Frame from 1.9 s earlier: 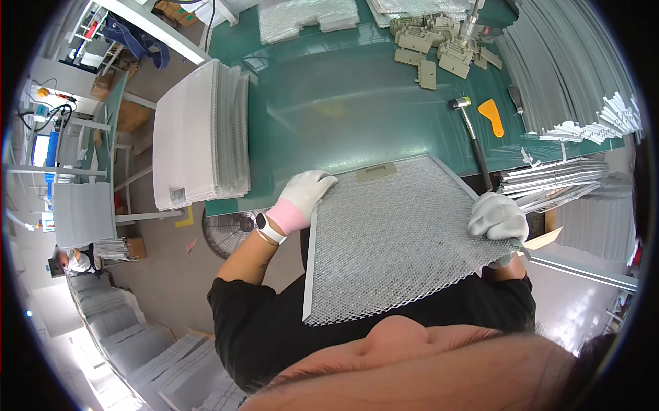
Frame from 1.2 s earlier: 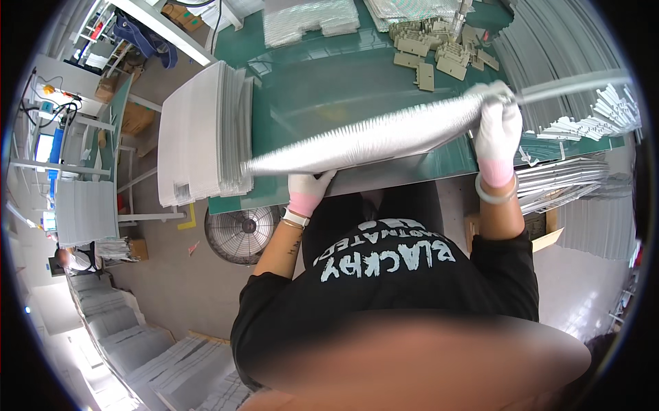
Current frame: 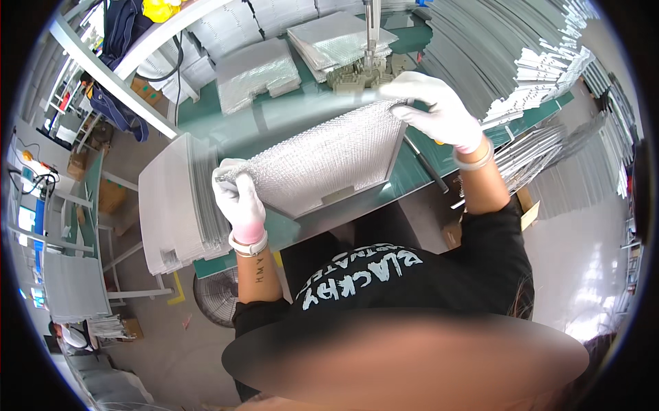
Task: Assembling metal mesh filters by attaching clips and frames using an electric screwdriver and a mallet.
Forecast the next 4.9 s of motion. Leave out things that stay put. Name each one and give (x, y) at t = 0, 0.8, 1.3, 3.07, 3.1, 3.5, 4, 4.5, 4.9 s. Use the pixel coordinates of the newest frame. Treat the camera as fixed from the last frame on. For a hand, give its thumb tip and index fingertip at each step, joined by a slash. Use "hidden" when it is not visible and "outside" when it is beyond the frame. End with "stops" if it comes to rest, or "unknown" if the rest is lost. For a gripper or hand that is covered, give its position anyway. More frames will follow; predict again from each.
framed metal mesh filter: (324, 159) (306, 185) (300, 177) (266, 161) (266, 161) (268, 159) (275, 156) (273, 147) (274, 146)
mallet with yellow and black head: (422, 161) (422, 161) (422, 161) (454, 71) (461, 68) (443, 92) (415, 150) (397, 138) (397, 138)
orange electric screwdriver with grey screw feeder: (373, 21) (373, 21) (373, 21) (373, 21) (373, 21) (373, 21) (373, 21) (333, 25) (333, 33)
left hand: (243, 175)/(236, 167) (264, 179)/(204, 181) (236, 172)/(217, 162) (363, 130)/(349, 132) (362, 130)/(349, 131) (364, 126)/(349, 128) (374, 138)/(356, 148) (374, 123)/(357, 130) (374, 123)/(362, 124)
right hand: (397, 115)/(381, 88) (341, 147)/(291, 146) (334, 140)/(285, 137) (478, 129)/(468, 79) (482, 127)/(473, 77) (456, 144)/(444, 101) (426, 143)/(412, 120) outside outside

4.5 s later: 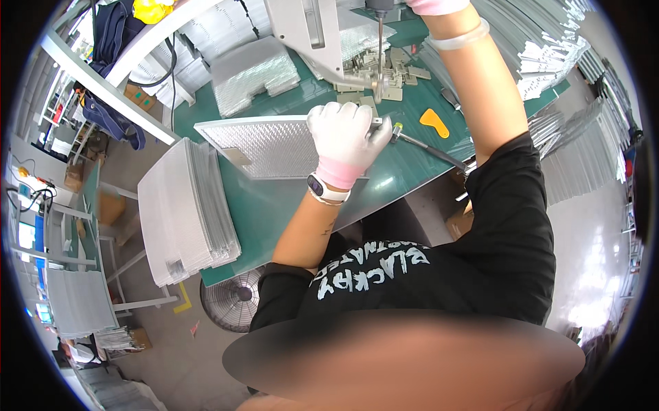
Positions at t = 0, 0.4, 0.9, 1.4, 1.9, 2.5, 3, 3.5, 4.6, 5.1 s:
framed metal mesh filter: (280, 149) (281, 148) (279, 146) (281, 147) (284, 149) (306, 205) (368, 223) (381, 235) (397, 238) (379, 231)
orange electric screwdriver with grey screw feeder: (345, 21) (346, 28) (325, 34) (302, 53) (314, 46) (345, 47) (328, 82) (336, 117) (358, 157) (342, 83)
left hand: (384, 120)/(367, 128) (384, 121)/(372, 122) (380, 123)/(376, 113) (384, 127)/(373, 125) (374, 137)/(370, 125) (318, 268)/(318, 263) (345, 212)/(339, 211) (368, 229)/(365, 215) (379, 239)/(377, 224) (367, 222)/(356, 216)
right hand: outside outside outside outside/(265, 7) outside outside outside (440, 105)/(388, 82) (401, 147)/(329, 132) (406, 35)/(366, 18)

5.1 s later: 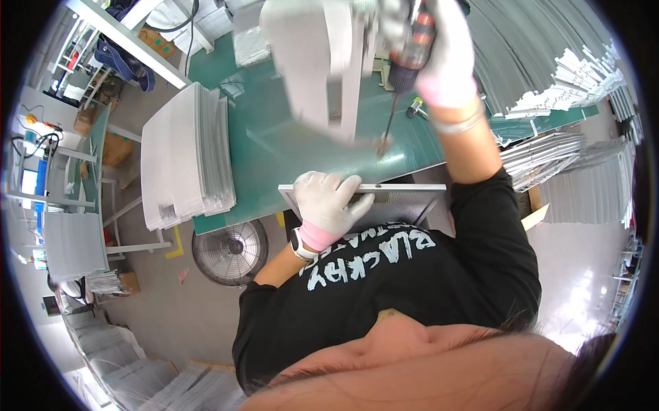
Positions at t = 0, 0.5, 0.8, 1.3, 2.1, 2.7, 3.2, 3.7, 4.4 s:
framed metal mesh filter: (379, 203) (341, 175) (341, 170) (344, 171) (340, 174) (329, 153) (329, 153) (331, 135) (355, 134)
mallet with yellow and black head: (423, 113) (423, 113) (434, 123) (404, 113) (306, 121) (318, 112) (291, 164) (406, 174) (386, 170)
orange electric screwdriver with grey screw feeder: (366, 46) outside stops
left hand: (368, 192)/(358, 183) (339, 130)/(327, 107) (277, 209)/(267, 195) (288, 241)/(294, 235) (297, 244)/(306, 237) (294, 232)/(292, 213) (295, 229)/(299, 215) (288, 188)/(286, 175) (303, 157)/(294, 138)
right hand: (438, 0)/outside (453, 71)/(459, 29) (445, 139)/(441, 119) (421, 131)/(408, 109) (332, 131)/(312, 117) (342, 133)/(329, 110) (321, 174)/(301, 162) (423, 189)/(411, 173) (378, 199)/(391, 171)

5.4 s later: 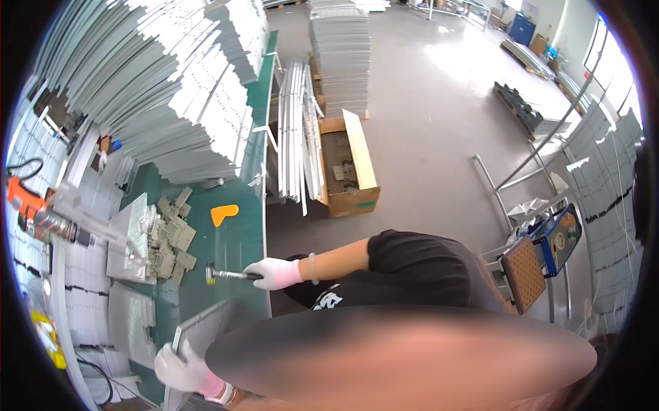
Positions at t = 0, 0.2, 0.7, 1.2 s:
framed metal mesh filter: (204, 337) (192, 336) (174, 337) (170, 343)
mallet with yellow and black head: (238, 275) (233, 268) (236, 229) (195, 228)
left hand: (182, 339)/(167, 345) (181, 318)/(170, 314) (178, 277)/(173, 281) (180, 275)/(159, 275)
right hand: (256, 284)/(246, 276) (257, 277)/(243, 267) (243, 264)/(231, 257) (221, 246)/(201, 227)

